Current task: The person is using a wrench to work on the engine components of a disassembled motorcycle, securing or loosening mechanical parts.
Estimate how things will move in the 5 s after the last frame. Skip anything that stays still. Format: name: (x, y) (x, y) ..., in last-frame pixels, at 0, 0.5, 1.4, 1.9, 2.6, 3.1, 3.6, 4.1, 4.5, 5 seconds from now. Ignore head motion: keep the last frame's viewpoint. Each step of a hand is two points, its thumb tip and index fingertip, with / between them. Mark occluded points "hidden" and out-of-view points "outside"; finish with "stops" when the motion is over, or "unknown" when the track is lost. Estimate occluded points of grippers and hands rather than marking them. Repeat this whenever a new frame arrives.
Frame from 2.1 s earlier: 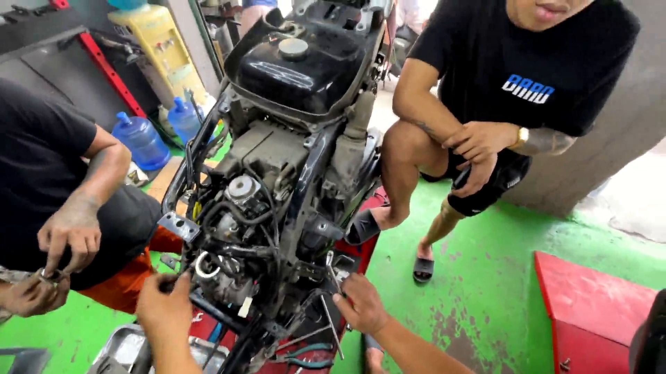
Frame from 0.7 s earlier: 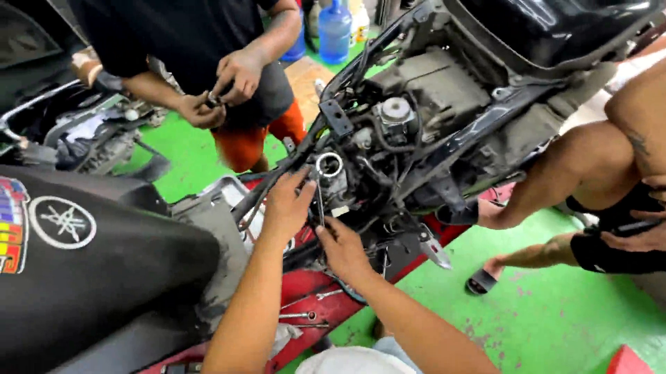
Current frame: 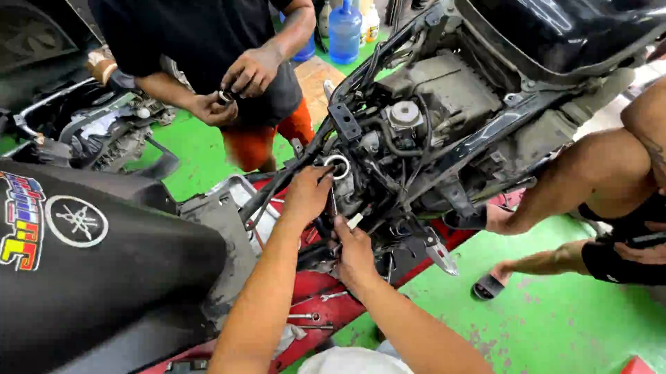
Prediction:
silver offset ring wrench: (334, 203) (338, 204) (336, 207) (345, 201) (354, 194) (343, 209) (334, 207) (336, 204) stops
left hand: (329, 175)/(332, 167) (335, 172)/(333, 165) (331, 173)/(332, 170) (332, 171)/(333, 176) (329, 168)/(336, 178) (333, 175)/(333, 169) (330, 177)/(333, 166) (323, 174)/(324, 162) stops
right hand: (338, 219)/(332, 219) (343, 218)/(331, 218) (342, 210)/(337, 225) (349, 207)/(346, 218) (365, 196)/(348, 198) (347, 228)/(341, 235) (336, 227)/(325, 222) (338, 228)/(330, 224) stops

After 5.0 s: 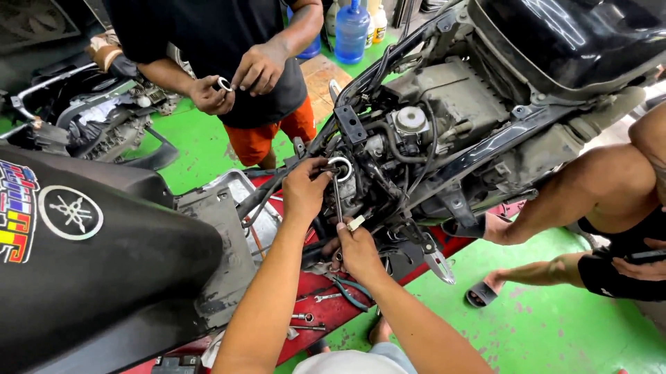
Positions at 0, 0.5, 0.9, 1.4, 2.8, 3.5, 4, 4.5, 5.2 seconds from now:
silver offset ring wrench: (337, 203) (338, 204) (339, 203) (332, 203) (346, 211) (338, 207) (339, 206) (411, 304) (604, 312)
left hand: (329, 173)/(326, 160) (330, 172)/(332, 159) (330, 174)/(332, 160) (330, 173)/(332, 159) (329, 176)/(332, 164) (331, 174)/(338, 168) (327, 173)/(335, 163) (339, 176)/(335, 173) (344, 171)/(337, 169)
right hand: (341, 228)/(330, 225) (341, 228)/(330, 225) (341, 228)/(336, 223) (330, 228)/(321, 226) (357, 228)/(340, 224) (335, 232)/(329, 247) (339, 229)/(342, 240) (436, 316)/(421, 314) (587, 324)/(560, 314)

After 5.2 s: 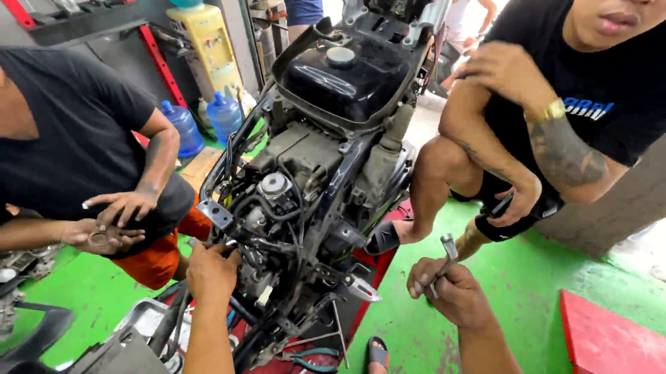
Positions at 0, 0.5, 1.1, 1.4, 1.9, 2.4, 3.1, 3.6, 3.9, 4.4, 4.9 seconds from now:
silver offset ring wrench: (443, 267) (447, 268) (530, 326) (473, 221) (442, 241) (444, 254) (435, 269) (466, 254) (448, 258) (422, 281) (414, 261)
right hand: (438, 282)/(422, 284) (432, 287)/(419, 284) (495, 321)/(470, 325) (451, 255)/(432, 251) (431, 256)/(418, 255) (437, 266)/(420, 266) (430, 275)/(418, 289) (465, 253)/(441, 277) (445, 268)/(438, 286) (423, 292)/(415, 305) (413, 273)/(405, 285)

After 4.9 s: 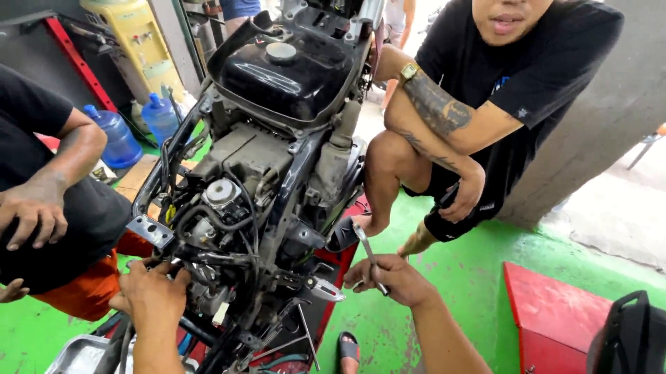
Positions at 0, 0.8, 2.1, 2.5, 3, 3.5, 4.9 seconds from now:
silver offset ring wrench: (370, 258) (356, 294) (290, 338) (295, 353) (226, 351) (200, 307) (211, 299)
left hand: (185, 270)/(179, 272) (185, 268)/(179, 271) (181, 273)/(171, 275) (183, 274)/(173, 271) (164, 271)/(152, 268) (159, 295)/(155, 286) (174, 290)/(179, 273)
right hand: (370, 270)/(364, 282) (356, 304)/(355, 317) (310, 343)/(305, 348) (318, 355)/(309, 357) (252, 363)/(239, 359) (216, 325)/(212, 333) (222, 318)/(222, 319)

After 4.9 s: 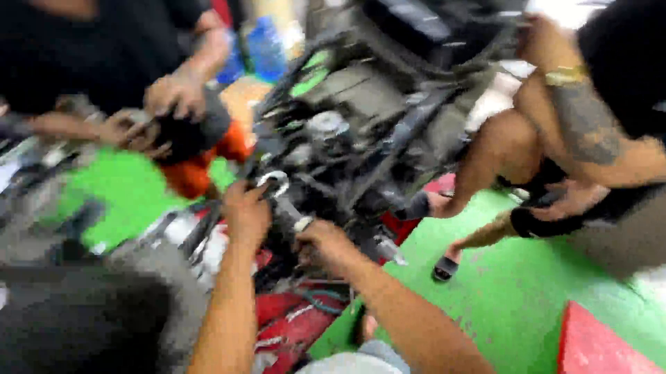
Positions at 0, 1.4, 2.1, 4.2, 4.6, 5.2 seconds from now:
silver offset ring wrench: (291, 215) (288, 208) (307, 275) (526, 311) (468, 274) (374, 285)
left hand: (260, 197)/(268, 184) (246, 197)/(252, 181) (280, 185)/(270, 186) unknown
right hand: (296, 235)/(296, 235) (297, 236)/(288, 225) (332, 294)/(316, 290) (554, 326)/(528, 307) (491, 287)/(483, 285) (395, 284)/(395, 297)

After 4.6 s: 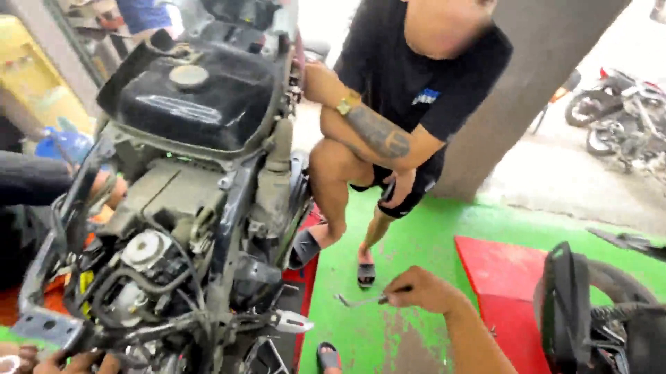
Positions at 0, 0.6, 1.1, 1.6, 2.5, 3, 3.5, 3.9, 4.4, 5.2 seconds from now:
silver offset ring wrench: (366, 301) outside outside outside outside (150, 372) outside outside outside (279, 348)
left hand: (66, 353)/(71, 345) (121, 349)/(106, 348) (96, 359)/(94, 355) outside/(89, 366) outside/(100, 362) outside outside outside (107, 362)/(106, 360) (114, 354)/(105, 355)
right hand: (387, 302)/(382, 301) (307, 370)/outside outside outside outside outside outside outside outside (283, 360)/(283, 362)

